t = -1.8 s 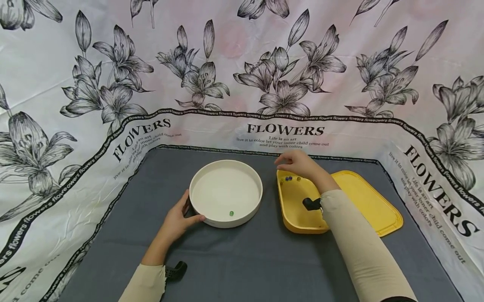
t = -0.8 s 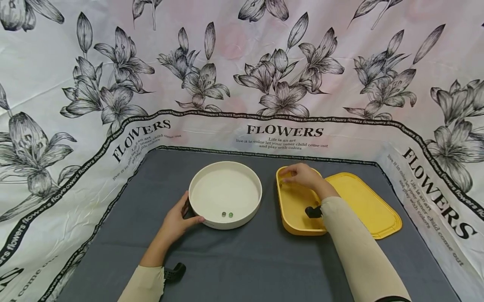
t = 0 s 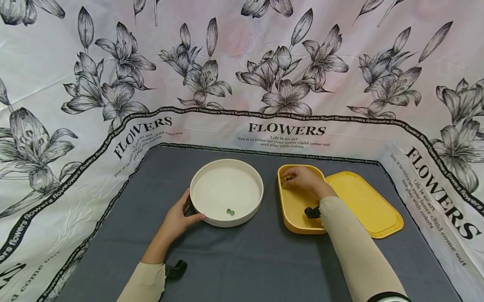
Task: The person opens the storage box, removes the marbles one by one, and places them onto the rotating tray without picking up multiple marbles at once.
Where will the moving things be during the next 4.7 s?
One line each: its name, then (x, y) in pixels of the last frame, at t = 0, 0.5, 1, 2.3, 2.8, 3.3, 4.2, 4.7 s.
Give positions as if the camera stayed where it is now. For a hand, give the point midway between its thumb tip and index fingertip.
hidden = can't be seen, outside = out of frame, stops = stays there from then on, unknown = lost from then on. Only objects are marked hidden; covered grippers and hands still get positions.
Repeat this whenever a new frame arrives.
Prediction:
reddish-brown glass marble: hidden hidden hidden (266, 176) (249, 178) (232, 181) (221, 176) (219, 178)
right hand: (285, 182) (285, 184) (286, 183) (271, 173) (259, 173) (248, 173) (234, 173) (231, 176)

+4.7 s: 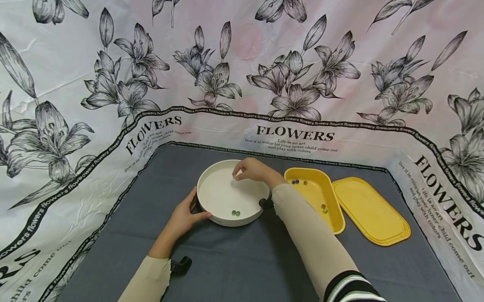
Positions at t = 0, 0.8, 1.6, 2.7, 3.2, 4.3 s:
reddish-brown glass marble: (234, 177) (235, 216) stops
right hand: (238, 177) (250, 173) (281, 172) (293, 182) stops

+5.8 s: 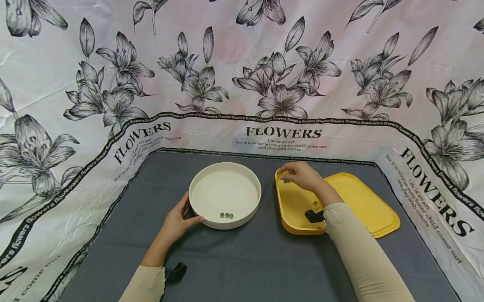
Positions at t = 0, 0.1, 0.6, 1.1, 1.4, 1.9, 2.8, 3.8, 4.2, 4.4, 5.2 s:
yellow-green glass marble: (279, 178) (278, 177) (271, 178) (260, 178) (251, 179) (242, 178) (228, 173) (220, 175) (217, 178) (216, 179) (222, 199)
right hand: (281, 176) (280, 175) (274, 175) (266, 174) (261, 174) (253, 176) (240, 172) (233, 173) (232, 176) (231, 177) (235, 171)

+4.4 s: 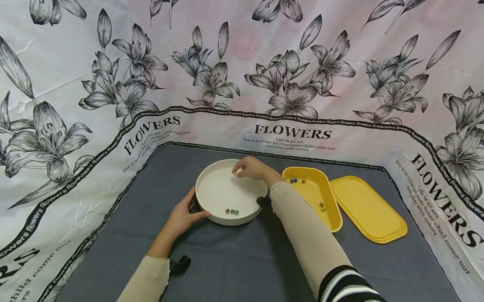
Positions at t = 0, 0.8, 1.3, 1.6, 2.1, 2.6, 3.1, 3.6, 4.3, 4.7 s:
yellow-green glass marble: (234, 174) (245, 212) stops
right hand: (239, 174) (243, 168) (266, 166) (278, 168) (298, 175) (312, 187) (323, 195) (325, 204) stops

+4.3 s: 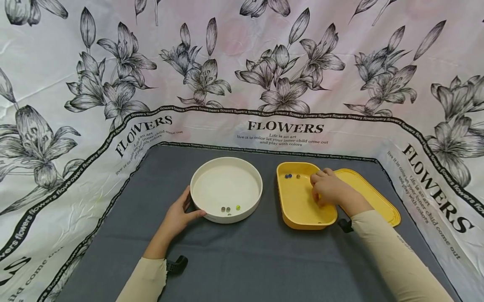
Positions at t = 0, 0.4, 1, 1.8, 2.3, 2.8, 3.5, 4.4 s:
yellow-green glass marble: (318, 201) (316, 199) (314, 190) (301, 179) (285, 176) (271, 171) (253, 163) (234, 159)
right hand: (320, 203) (319, 200) (317, 191) (303, 178) (286, 176) (272, 170) (253, 163) (237, 158)

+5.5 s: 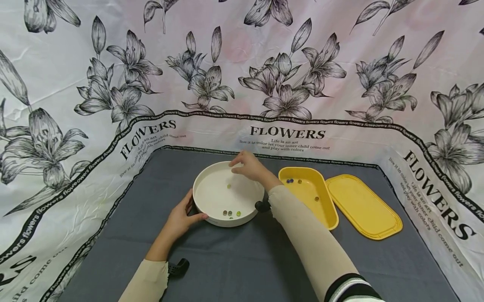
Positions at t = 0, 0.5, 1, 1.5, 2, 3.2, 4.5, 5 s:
blue glass marble: (288, 180) (288, 180) (288, 180) (288, 180) (288, 180) (288, 181) (291, 176) (286, 168)
right hand: (235, 168) (244, 163) (256, 161) (269, 162) (281, 164) (290, 178) (293, 175) (287, 167)

